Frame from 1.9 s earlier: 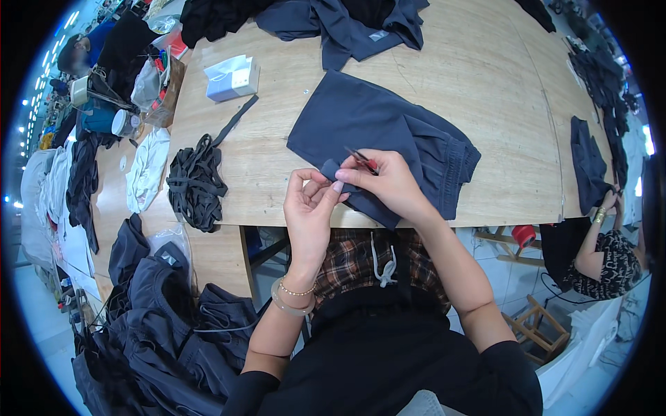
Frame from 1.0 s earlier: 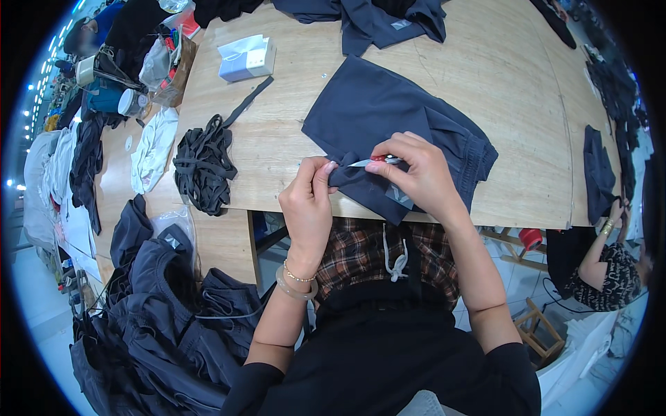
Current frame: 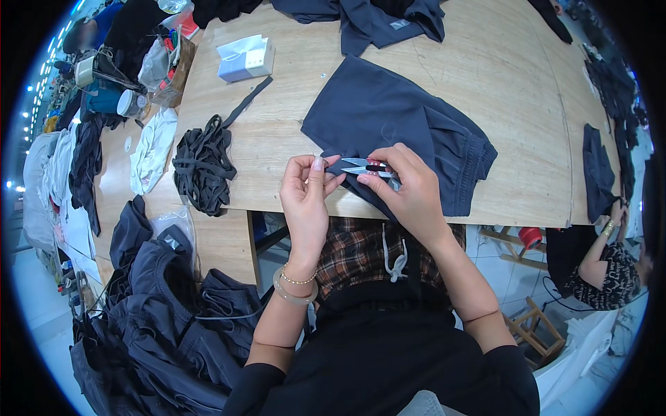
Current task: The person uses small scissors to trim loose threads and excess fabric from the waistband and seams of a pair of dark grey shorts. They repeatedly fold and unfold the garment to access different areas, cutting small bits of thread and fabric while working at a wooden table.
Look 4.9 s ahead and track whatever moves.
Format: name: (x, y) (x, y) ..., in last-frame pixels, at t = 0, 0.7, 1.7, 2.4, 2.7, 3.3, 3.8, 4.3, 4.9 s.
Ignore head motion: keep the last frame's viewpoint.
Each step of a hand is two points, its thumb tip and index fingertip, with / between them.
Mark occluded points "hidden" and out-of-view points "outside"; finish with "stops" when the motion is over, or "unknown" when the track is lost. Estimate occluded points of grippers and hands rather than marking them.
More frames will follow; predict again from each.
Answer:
small red-handled thread scissors: (370, 168) (370, 163) (374, 170) (386, 150) (398, 143) (413, 147) (431, 143) (403, 160) (404, 139)
left hand: (318, 158)/(325, 161) (331, 164)/(335, 159) (340, 173)/(338, 170) (337, 172)/(337, 172) (278, 194)/(282, 194) (369, 173)/(363, 167) (305, 172)/(283, 147) (341, 159)/(347, 148) (350, 155)/(350, 137)
right hand: (363, 177)/(376, 161) (362, 171)/(374, 156) (366, 173)/(385, 171) (365, 158)/(370, 158) (377, 157)/(376, 152) (396, 159)/(392, 153) (415, 153)/(411, 150) (367, 172)/(389, 146) (386, 138)/(381, 129)

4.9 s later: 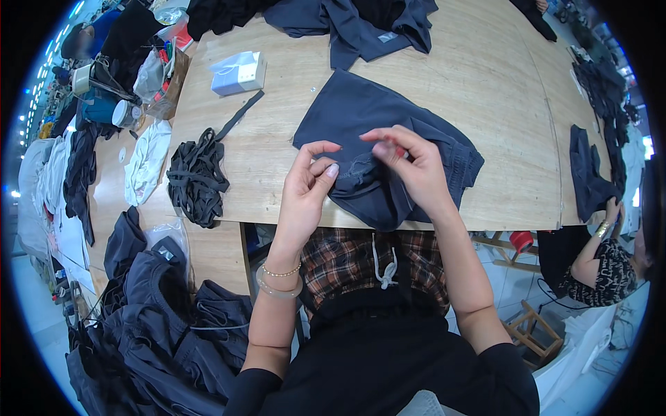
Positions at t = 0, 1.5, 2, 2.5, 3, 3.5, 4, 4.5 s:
dark grey shorts: (385, 139) (375, 138) stops
small red-handled thread scissors: (390, 150) (390, 153) (379, 161) (378, 164) (377, 168) (384, 167) stops
left hand: (339, 167)/(339, 150) (339, 155)/(337, 163) (345, 159)/(342, 166) (349, 160)/(346, 167) (352, 161)/(348, 170) (353, 162)/(349, 171) (353, 163)/(350, 171) (339, 156)/(340, 167)
right hand: (373, 149)/(368, 141) (387, 158)/(399, 150) (373, 171)/(384, 158) (372, 177)/(384, 163) (374, 180)/(383, 167) (378, 179)/(387, 167) (382, 177)/(391, 166) (384, 171)/(394, 164)

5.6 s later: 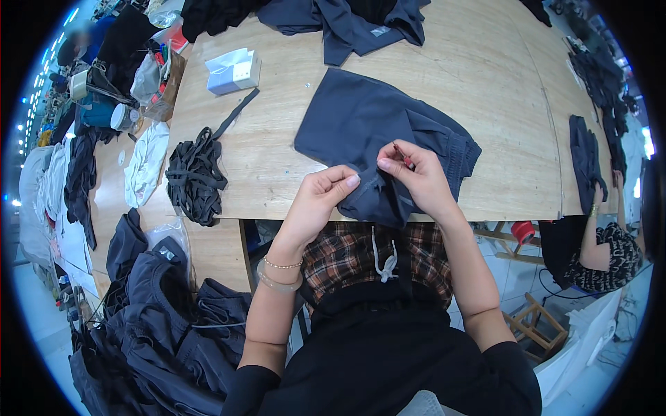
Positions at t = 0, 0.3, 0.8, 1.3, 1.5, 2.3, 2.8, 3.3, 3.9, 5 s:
dark grey shorts: (383, 133) (382, 134) (383, 139) (388, 141) (399, 94) (410, 139) (456, 149) (396, 146) (408, 145) (389, 139)
small red-handled thread scissors: (404, 157) (407, 145) (488, 166) (475, 134) (565, 134) (550, 96) (518, 155) (392, 57) (441, 44) (494, 154)
left hand: (358, 180)/(363, 185) (341, 163)/(340, 154) (309, 204)/(310, 204) (279, 151)/(280, 155) (171, 118)/(163, 105) (222, 11)/(204, 9) unknown
right hand: (379, 163)/(383, 164) (384, 141)/(392, 149) (472, 158)/(470, 163) (456, 134)/(458, 139) (535, 113)/(534, 107) (537, 88)/(530, 83) (503, 145)/(491, 141) (385, 63)/(393, 61) (431, 48)/(430, 49) (460, 159)/(462, 157)

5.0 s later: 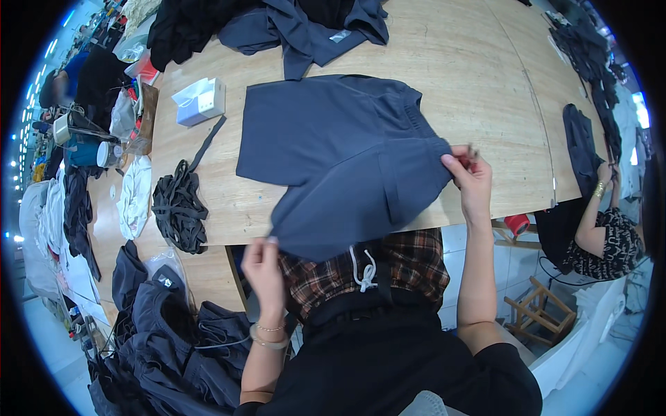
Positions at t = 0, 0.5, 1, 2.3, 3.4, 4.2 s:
dark grey shorts: (349, 158) (347, 169) (341, 163) (337, 168) stops
small red-handled thread scissors: (471, 155) (451, 159) (421, 163) (415, 156) (400, 185) (405, 180)
left hand: (277, 238)/(280, 250) (361, 191)/(361, 178) (369, 179)/(367, 173) (376, 189)/(368, 180) (373, 182)/(370, 184) (365, 192)/(367, 186)
right hand: (433, 164)/(437, 161) (428, 159)/(420, 160) (405, 163)/(398, 165) (407, 155)/(396, 160) (395, 191)/(404, 182) (397, 189)/(409, 175)

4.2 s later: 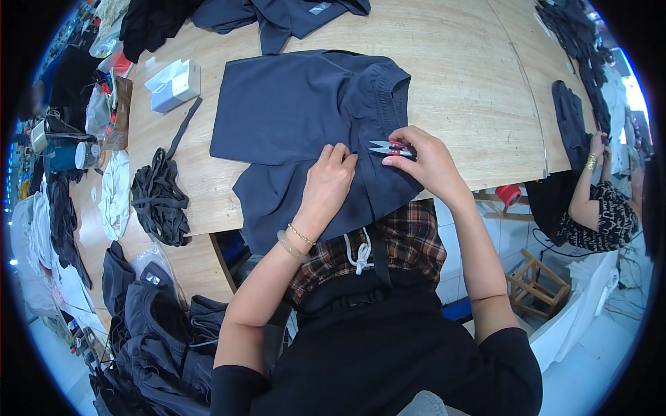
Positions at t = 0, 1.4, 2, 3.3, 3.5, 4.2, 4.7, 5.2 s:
dark grey shorts: (317, 142) (317, 153) (335, 153) (320, 155) (320, 156) (319, 156) (320, 158) (314, 159)
small red-handled thread scissors: (394, 149) (447, 172) (476, 152) (403, 105) (405, 105) (412, 93) (347, 126) (366, 104)
left hand: (352, 165)/(353, 158) (256, 249)/(254, 245) (179, 226)/(162, 208) (350, 110)/(349, 114) (298, 103)/(299, 111) (318, 126)/(316, 126) (315, 122)/(312, 126) (298, 120)/(304, 127)
right hand: (386, 158)/(398, 144) (438, 170)/(438, 172) (449, 147)/(447, 151) (386, 106)/(390, 110) (389, 108)/(392, 109) (396, 102)/(405, 97) (345, 136)/(359, 122) (367, 110)/(378, 102)

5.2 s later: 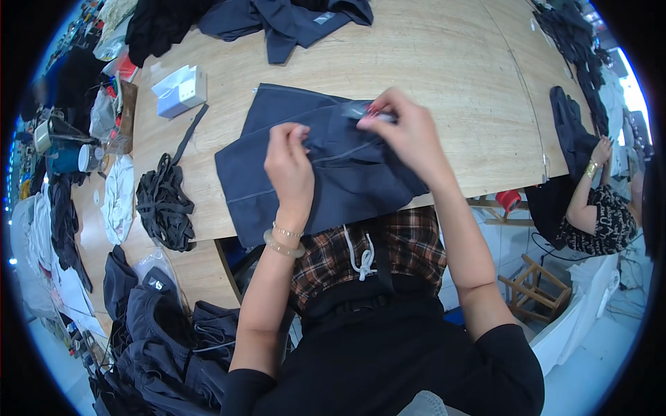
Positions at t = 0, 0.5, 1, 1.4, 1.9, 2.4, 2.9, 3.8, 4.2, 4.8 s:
small red-handled thread scissors: (371, 113) (433, 141) (435, 151) (416, 153) (422, 151) (426, 150) (426, 146) (411, 152) (418, 150) (420, 149)
left hand: (305, 128)/(311, 135) (391, 186)/(386, 182) (386, 163)/(383, 160) (391, 175)/(382, 156) (387, 158)/(381, 154) (384, 170)/(383, 152) (377, 165)/(377, 160) (374, 159)/(374, 155) (377, 166)/(382, 151) (374, 160)/(375, 153)
right hand: (372, 119)/(383, 111) (446, 139)/(430, 140) (426, 156)/(432, 160) (402, 159)/(407, 168) (405, 157)/(415, 164) (407, 155)/(419, 166) (410, 151)/(421, 164) (410, 158)/(420, 151) (402, 156)/(395, 156) (413, 154)/(425, 150)

